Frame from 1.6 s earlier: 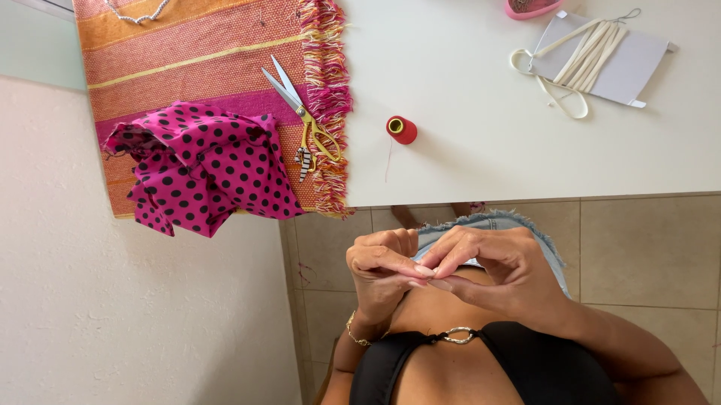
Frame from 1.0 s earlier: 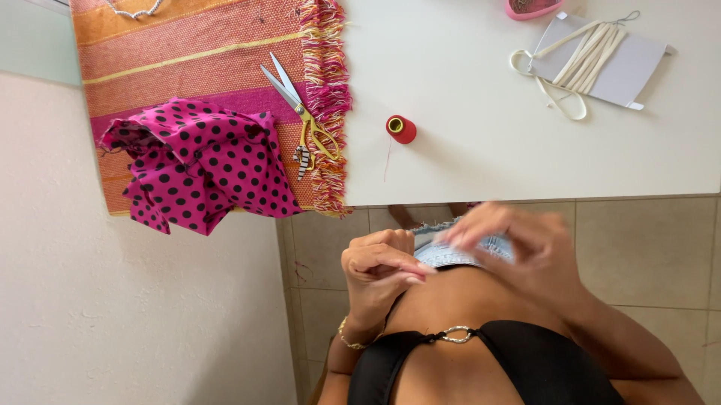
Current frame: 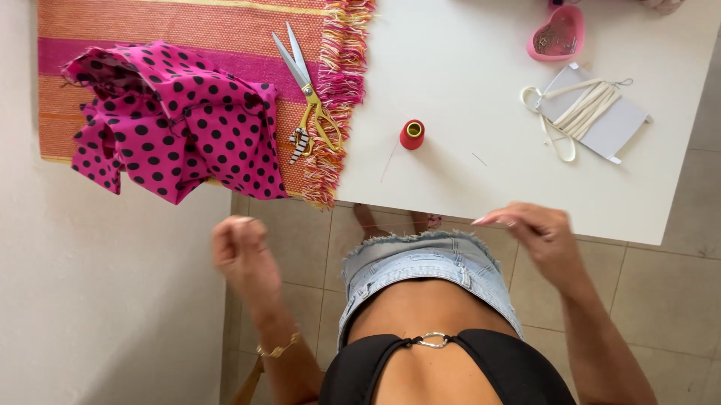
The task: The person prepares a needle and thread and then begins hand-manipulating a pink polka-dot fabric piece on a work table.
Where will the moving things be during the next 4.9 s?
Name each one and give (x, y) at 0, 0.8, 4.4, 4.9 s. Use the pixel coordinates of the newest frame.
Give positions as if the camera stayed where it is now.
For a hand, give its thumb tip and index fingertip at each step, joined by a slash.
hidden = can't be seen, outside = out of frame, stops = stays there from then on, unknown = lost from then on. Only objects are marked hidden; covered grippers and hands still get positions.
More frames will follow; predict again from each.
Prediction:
left hand: (245, 227)/(248, 231) (252, 142)/(232, 126) unknown
right hand: (498, 216)/(481, 220) (640, 174)/(626, 171) outside outside

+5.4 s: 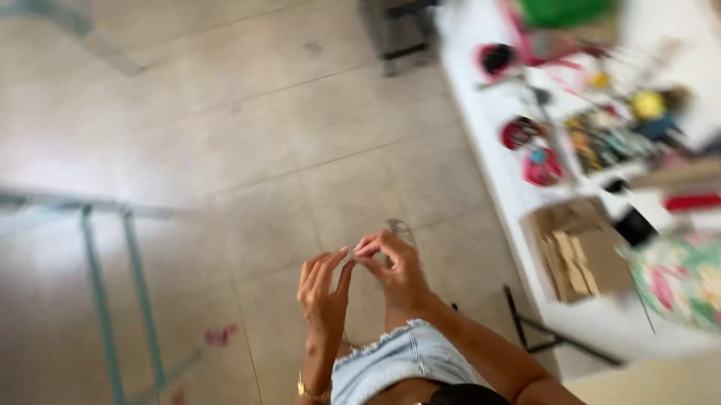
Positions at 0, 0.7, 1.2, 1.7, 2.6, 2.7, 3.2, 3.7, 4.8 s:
left hand: (350, 264)/(349, 260) outside outside outside outside outside outside outside outside
right hand: (356, 259)/(359, 260) outside outside outside outside outside outside outside outside

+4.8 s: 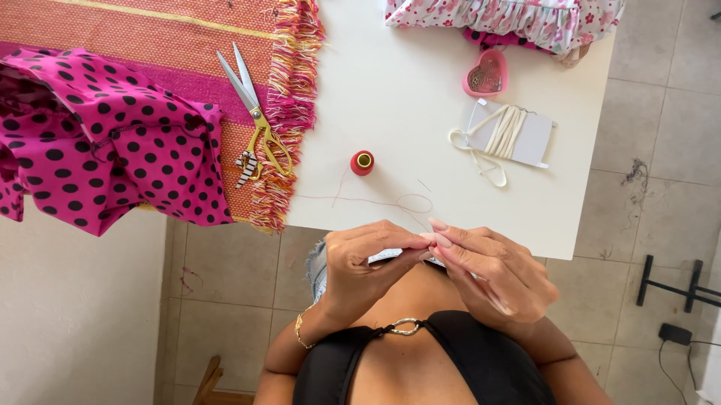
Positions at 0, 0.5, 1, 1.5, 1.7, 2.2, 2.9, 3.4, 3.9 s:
length of red thread: (389, 204) (348, 198) (346, 199) (346, 196) (347, 197) (344, 197) (417, 201) (439, 201) (441, 200)
sewing needle: (431, 241) (449, 219) hidden hidden hidden (428, 205) (466, 224) (500, 239) (506, 249)
left hand: (432, 248)/(429, 242) (434, 246)/(432, 239) (443, 219)/(441, 213) (431, 213)/(431, 210) (425, 219)/(426, 221) (425, 212)/(423, 194) (460, 231)/(464, 222) (491, 243)/(501, 234) (501, 249)/(511, 243)
right hand: (433, 243)/(442, 249) (454, 226)/(457, 223) (474, 201)/(481, 180) (478, 193)/(482, 193) (453, 206)/(465, 201) (437, 205)/(447, 207) (486, 218)/(498, 192) (518, 243)/(525, 236) (512, 254)/(523, 248)

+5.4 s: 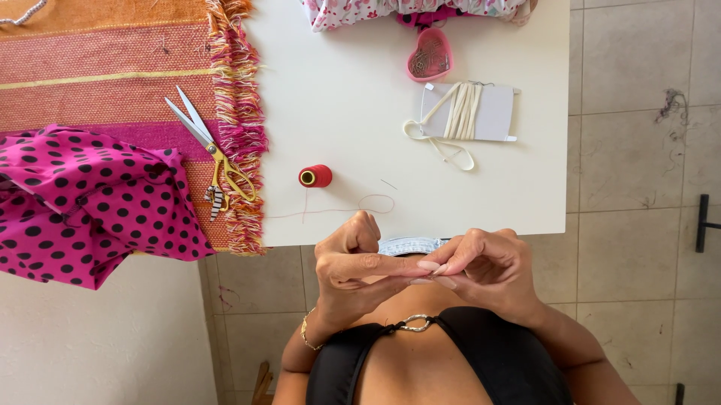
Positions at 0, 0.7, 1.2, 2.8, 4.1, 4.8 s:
length of red thread: (363, 207) (364, 207) (348, 215) (416, 162) (364, 122) (389, 132)
sewing needle: (434, 271) (434, 269) (426, 223) hidden hidden hidden
left hand: (421, 274)/(423, 262) (428, 275)/(424, 262) (417, 217)/(421, 218) (202, 147)/(205, 140) (341, 145)/(351, 114) (386, 151)/(382, 138)
right hand: (439, 280)/(445, 274) (438, 275)/(446, 272) (423, 224)/(435, 222) unknown

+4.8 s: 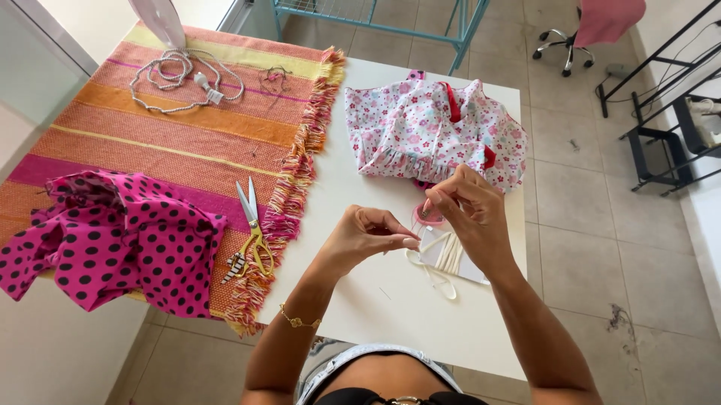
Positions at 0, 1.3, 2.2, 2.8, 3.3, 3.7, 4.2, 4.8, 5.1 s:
length of red thread: (421, 228) (417, 247) (157, 342) (196, 280) hidden hidden hidden hidden hidden
left hand: (414, 243)/(411, 236) (416, 246)/(411, 256) (132, 385)/outside outside (86, 198)/(104, 185) (138, 213)/(146, 211) (149, 209)/(176, 198) (150, 218)/(155, 217) (152, 211)/(153, 214)
right hand: (431, 192)/(426, 205) (423, 247)/(420, 266) (180, 302)/(202, 316) (226, 250)/(222, 254) (137, 242)/(168, 239) (137, 224)/(159, 228) (164, 206)/(175, 208) (199, 268)/(212, 274) (172, 248)/(181, 250)

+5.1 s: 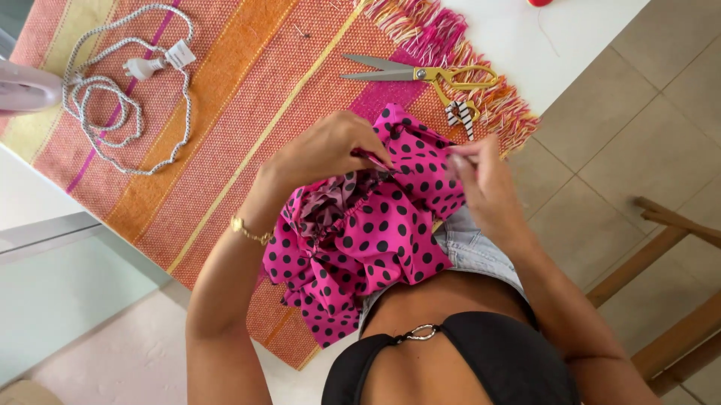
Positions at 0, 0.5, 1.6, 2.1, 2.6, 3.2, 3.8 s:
pink polka-dot fabric: (366, 219) (384, 208) (399, 199) (392, 205) stops
sewing needle: hidden hidden (406, 141) (406, 149) (404, 145) (396, 151) (390, 157)
left hand: (379, 172)/(388, 171) (385, 173)/(386, 175) (402, 159)/(389, 166) (386, 167)/(380, 171) (392, 160)/(387, 166) (379, 162)/(392, 152) (391, 157)/(392, 153)
right hand: (455, 157)/(455, 152) (442, 144)/(437, 137) (416, 149)/(420, 145) (416, 145)/(412, 147) (414, 142)/(410, 145) (407, 137)/(399, 147) (398, 151)/(395, 152)

